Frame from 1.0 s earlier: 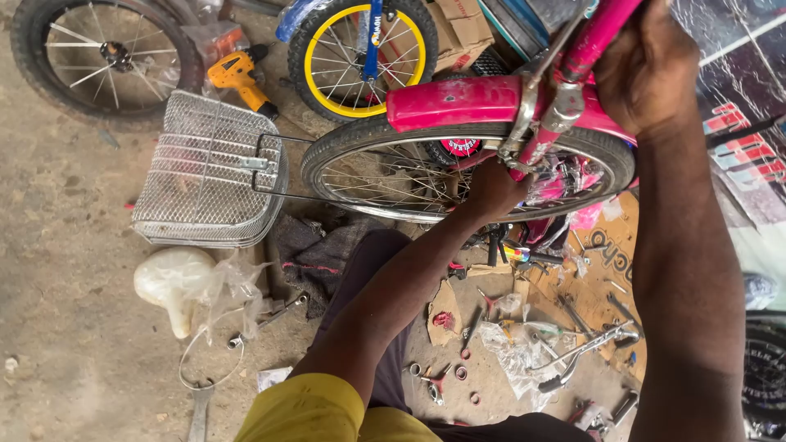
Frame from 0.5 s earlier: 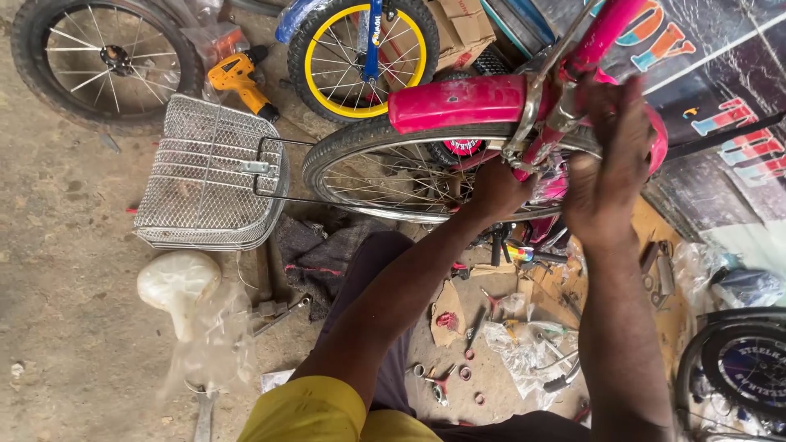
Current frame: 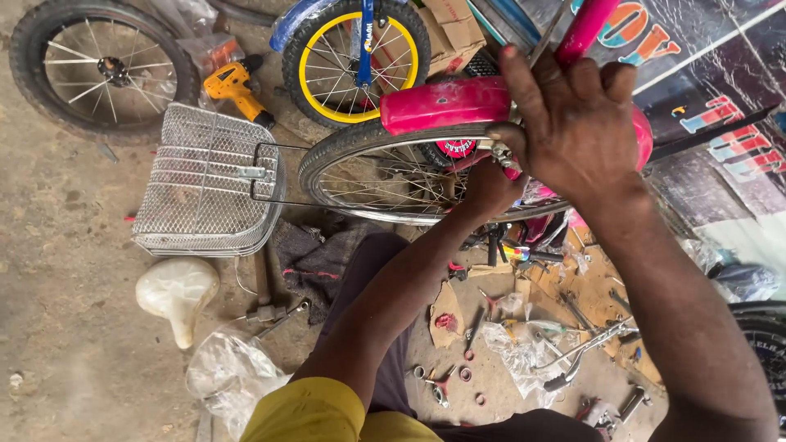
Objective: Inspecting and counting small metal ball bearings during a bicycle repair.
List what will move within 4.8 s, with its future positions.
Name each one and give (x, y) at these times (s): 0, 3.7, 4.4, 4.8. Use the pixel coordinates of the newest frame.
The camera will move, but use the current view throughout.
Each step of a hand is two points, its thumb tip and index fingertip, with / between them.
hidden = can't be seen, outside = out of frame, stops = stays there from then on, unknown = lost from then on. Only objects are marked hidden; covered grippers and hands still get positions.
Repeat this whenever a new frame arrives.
pink bicycle with wire basket: (473, 174) (448, 165) (403, 121) (362, 149)
left hand: (531, 173)/(516, 170) (511, 158)/(500, 152) (455, 90)/(442, 92) (435, 114)/(422, 117)
right hand: (490, 134)/(513, 46) (785, 180)/outside (597, 428)/(637, 410) (624, 439)/(671, 429)

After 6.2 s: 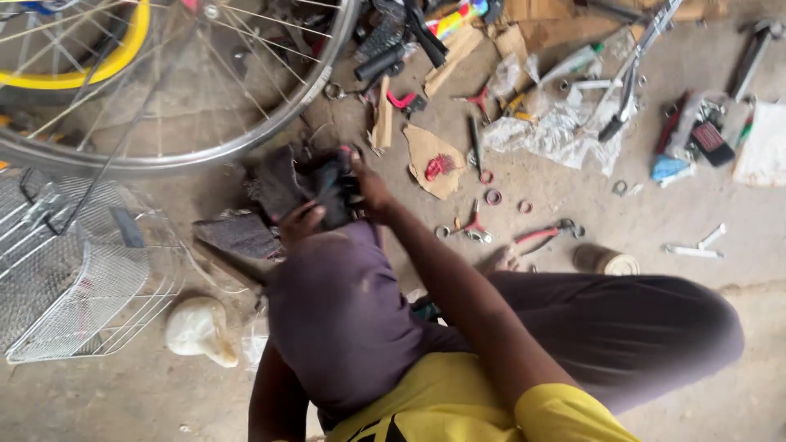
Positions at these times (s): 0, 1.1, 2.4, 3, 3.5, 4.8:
dark cloth rag: (292, 196) (297, 186) (313, 170) (357, 166) stops
cardboard scrap with red grease: (436, 163) (436, 163) (449, 158) (463, 170) (536, 221) (558, 233)
left hand: (326, 207)/(325, 206) (287, 173)/(292, 173) (257, 169)/(263, 179) (261, 169)/(249, 179) (474, 102)/(461, 86) (556, 224)/(545, 216)
right hand: (355, 155)/(342, 170) (327, 231)/(315, 186) (444, 183)/(464, 188) (456, 194)/(460, 197) (563, 223)/(563, 214) (558, 252)/(559, 235)

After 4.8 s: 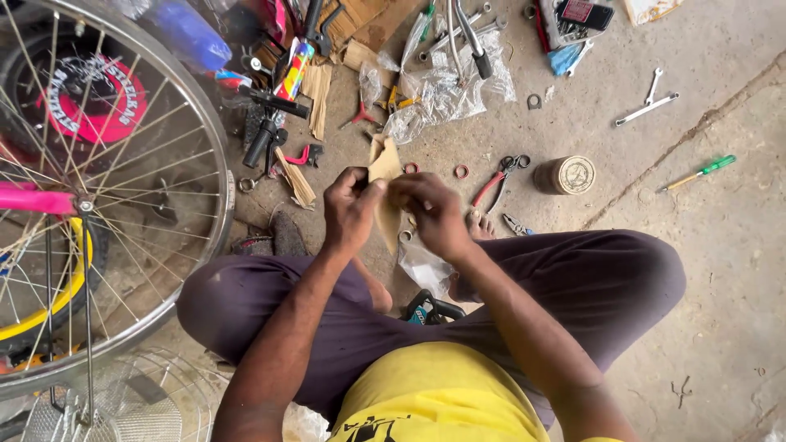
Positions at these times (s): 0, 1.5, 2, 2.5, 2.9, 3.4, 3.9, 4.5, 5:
cardboard scrap with red grease: (386, 190) (445, 183) hidden hidden hidden hidden hidden hidden hidden
grimy plastic jar: (560, 177) (560, 177) (560, 177) (560, 177) (560, 177) (577, 176) (538, 118) (370, 190) (376, 165)
round jar lid: (575, 174) (575, 174) (575, 174) (575, 174) (575, 174) (588, 176) (571, 109) (392, 193) (447, 204)
left hand: (382, 183)/(381, 179) (383, 173)/(402, 176) unknown
right hand: (406, 201)/(393, 189) (446, 198)/(462, 162) outside/(724, 431) (610, 368)/(616, 363) (668, 340)/(670, 334) (551, 200)/(591, 167) (543, 138)/(552, 82) (398, 215)/(385, 160) (455, 176)/(458, 168)

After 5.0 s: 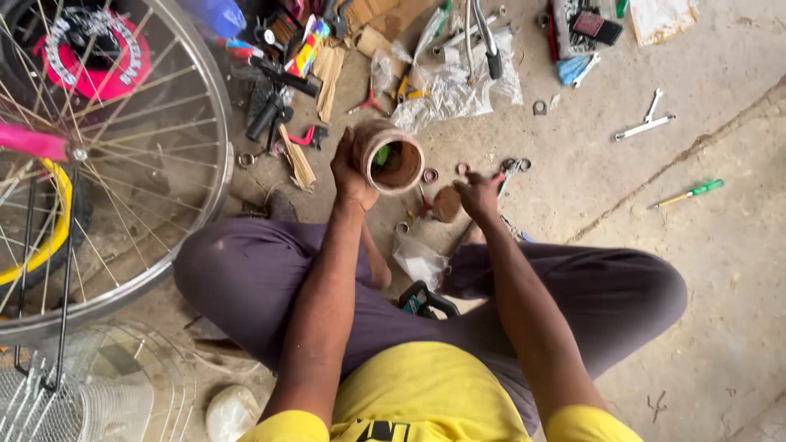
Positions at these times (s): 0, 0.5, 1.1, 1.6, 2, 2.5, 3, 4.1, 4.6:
grimy plastic jar: (388, 156) (406, 172) (399, 162) (415, 155) (449, 160) (476, 159) (393, 145) (426, 148) (387, 198)
round jar lid: (447, 204) (465, 205) stops
small green packet: (382, 156) (421, 143) (478, 125) (538, 126) stops
bunch of small metal ball bearings: hidden hidden (401, 163) hidden hidden hidden (455, 148) hidden (453, 161)
left hand: (346, 130)/(374, 123) (377, 144)/(396, 143) (360, 136)/(383, 132) (375, 136)/(387, 125) (446, 169)/(413, 122) (456, 190)/(432, 141) (341, 146)/(354, 123) (414, 157)/(386, 118) (370, 166)/(359, 179)
right hand: (459, 177)/(462, 169) (415, 202)/(409, 204) (497, 139)/(491, 119) (473, 146)/(448, 135) (455, 144)/(429, 130) (476, 142)/(460, 127) (484, 132)/(469, 121) (459, 142)/(447, 131) (483, 137)/(463, 125)

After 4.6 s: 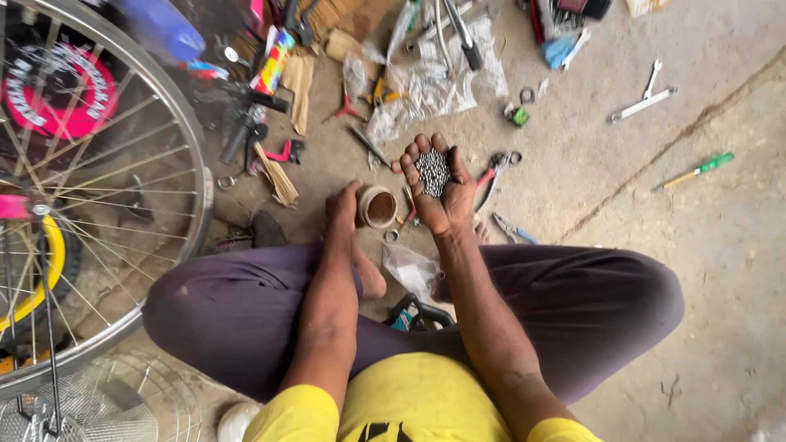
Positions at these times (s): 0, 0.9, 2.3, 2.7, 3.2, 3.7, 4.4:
grimy plastic jar: (377, 206) (359, 196) stops
bunch of small metal ball bearings: (431, 172) (402, 189) (393, 208) (396, 213) (399, 208) (417, 189) (438, 191)
left hand: (356, 176)/(348, 189) (370, 171)/(396, 166) (365, 191)/(388, 179) (361, 196)/(392, 190) (340, 188)/(365, 196) (355, 163)/(377, 167) (415, 168)/(433, 173)
right hand: (459, 144)/(437, 135) (418, 169)/(405, 168) (434, 180)/(414, 175) (429, 185)/(409, 183) (433, 182)/(413, 180) (466, 168)/(449, 174) (495, 170)/(471, 187)

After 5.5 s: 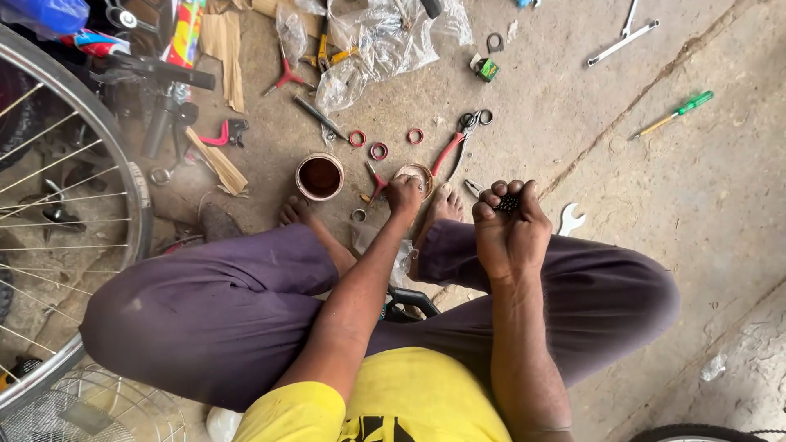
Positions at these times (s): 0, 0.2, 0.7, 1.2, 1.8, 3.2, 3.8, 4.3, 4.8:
bunch of small metal ball bearings: (508, 204) (502, 201) (475, 191) (400, 219) (355, 257) (365, 250) (417, 213) (362, 242) (360, 245)
left hand: (415, 178)/(417, 187) (415, 181)/(417, 187) (437, 188)/(425, 178) (349, 160)/(363, 158) (301, 202)/(346, 194) (288, 184)/(328, 181) (268, 179)/(290, 166) (293, 182)/(320, 173) (289, 183)/(318, 173)
right hand: (536, 187)/(517, 192) (532, 186)/(511, 192) (497, 177)/(480, 166) (417, 200)/(393, 190) (364, 244)/(348, 230) (382, 210)/(355, 230) (433, 192)/(413, 188) (373, 238)/(356, 216) (368, 238)/(351, 219)

